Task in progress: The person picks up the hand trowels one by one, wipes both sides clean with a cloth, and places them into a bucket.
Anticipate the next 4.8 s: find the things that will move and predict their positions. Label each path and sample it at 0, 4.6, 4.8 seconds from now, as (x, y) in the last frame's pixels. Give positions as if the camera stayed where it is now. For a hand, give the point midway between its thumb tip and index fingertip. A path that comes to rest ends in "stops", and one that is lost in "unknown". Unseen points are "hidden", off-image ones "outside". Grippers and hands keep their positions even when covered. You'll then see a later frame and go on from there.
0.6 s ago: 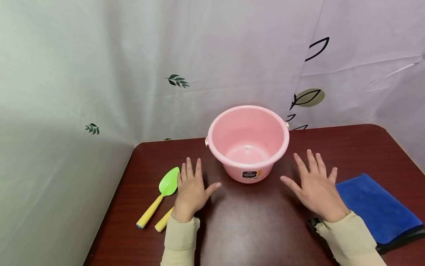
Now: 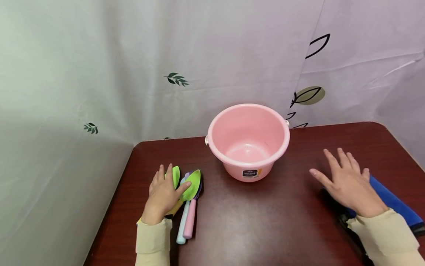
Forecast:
blue cloth with black trim: (387, 205) (367, 189) (366, 186)
left hand: (174, 175) (153, 200) (157, 200)
right hand: (320, 159) (386, 175) unknown

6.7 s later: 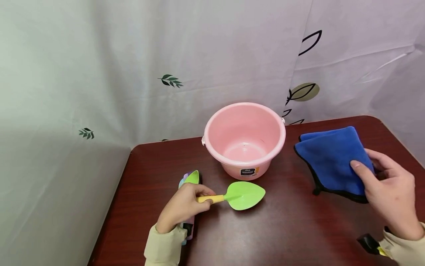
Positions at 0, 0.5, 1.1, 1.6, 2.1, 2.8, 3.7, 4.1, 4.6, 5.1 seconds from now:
green trowel with yellow handle and blue end cap: (224, 197) (234, 201) (246, 204) (248, 205) (249, 207) (239, 202) (240, 200) stops
blue cloth with black trim: (336, 163) (325, 169) (293, 185) (273, 188) (266, 190) (267, 194) (268, 193) (271, 193) (278, 188) (287, 183)
left hand: (208, 203) (218, 205) (229, 208) (232, 209) (233, 212) (234, 206) (234, 206) (233, 205) (230, 205) (227, 204)
right hand: (359, 155) (348, 169) (305, 192) (282, 201) (269, 202) (259, 207) (260, 204) (268, 202) (279, 197) (290, 191)

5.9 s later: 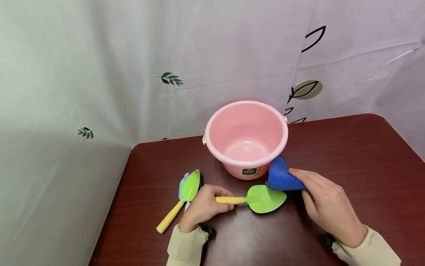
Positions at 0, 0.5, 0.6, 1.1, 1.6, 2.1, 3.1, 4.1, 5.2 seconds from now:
blue cloth with black trim: (287, 180) (275, 184) (270, 187) (268, 198) (268, 199) (273, 196) (279, 192) (295, 182) (302, 177)
right hand: (297, 181) (286, 189) (280, 193) (262, 216) (263, 217) (267, 214) (279, 203) (305, 182) (314, 176)

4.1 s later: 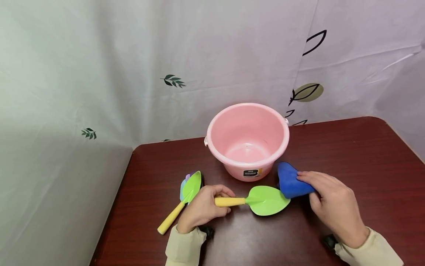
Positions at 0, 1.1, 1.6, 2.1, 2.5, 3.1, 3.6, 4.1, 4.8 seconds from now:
green trowel with yellow handle and blue end cap: (245, 201) (248, 202) (251, 203) (256, 207) (242, 208) (240, 207) (242, 207) (247, 206) (252, 204)
blue cloth with black trim: (296, 183) (303, 179) (297, 180) (281, 189) (269, 199) (269, 201) (269, 201) (273, 198) (282, 191)
left hand: (229, 208) (233, 207) (237, 213) (242, 216) (243, 215) (242, 213) (242, 212) (239, 211) (237, 210)
right hand: (306, 184) (315, 178) (309, 180) (292, 195) (271, 213) (263, 222) (267, 217) (273, 213) (283, 205)

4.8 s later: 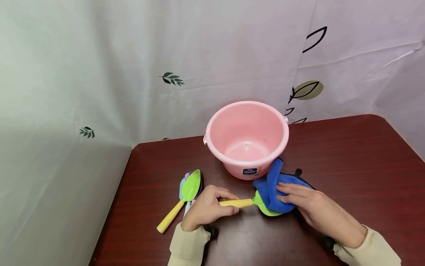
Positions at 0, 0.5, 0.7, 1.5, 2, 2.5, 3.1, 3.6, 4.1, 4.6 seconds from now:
blue cloth with black trim: (282, 189) (291, 184) (294, 180) (280, 186) (269, 198) (270, 200) (270, 198) (276, 193) (279, 188) (286, 185)
right hand: (282, 204) (292, 196) (297, 190) (293, 194) (277, 208) (267, 218) (271, 213) (280, 207) (285, 202) (288, 199)

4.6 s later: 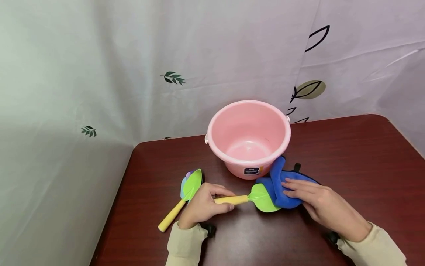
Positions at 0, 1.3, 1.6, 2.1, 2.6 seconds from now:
green trowel with yellow handle and blue end cap: (248, 198) (219, 202) (191, 188) (182, 143) (217, 130)
blue cloth with black trim: (288, 185) (309, 183) (328, 180) (345, 176) (346, 177)
left hand: (232, 205) (202, 209) (174, 195) (161, 148) (198, 129)
right hand: (290, 199) (321, 186) (335, 174) (358, 170) (362, 170)

